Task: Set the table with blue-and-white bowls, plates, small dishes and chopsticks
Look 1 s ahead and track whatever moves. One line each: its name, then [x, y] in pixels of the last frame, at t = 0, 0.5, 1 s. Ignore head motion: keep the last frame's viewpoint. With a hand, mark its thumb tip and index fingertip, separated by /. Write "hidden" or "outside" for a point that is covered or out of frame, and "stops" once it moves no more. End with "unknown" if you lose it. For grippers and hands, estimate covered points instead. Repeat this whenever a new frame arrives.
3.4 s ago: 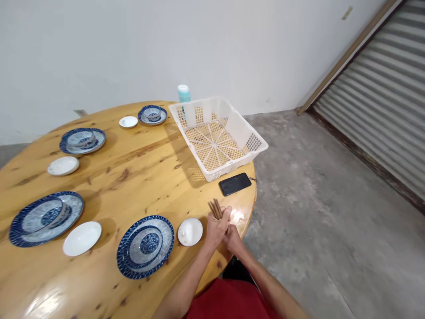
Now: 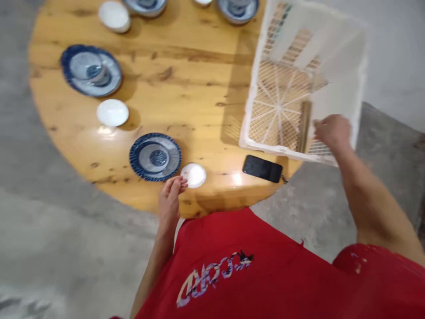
left hand: [179, 180]/[182, 180] [162, 193]/[168, 192] [142, 201]/[154, 198]

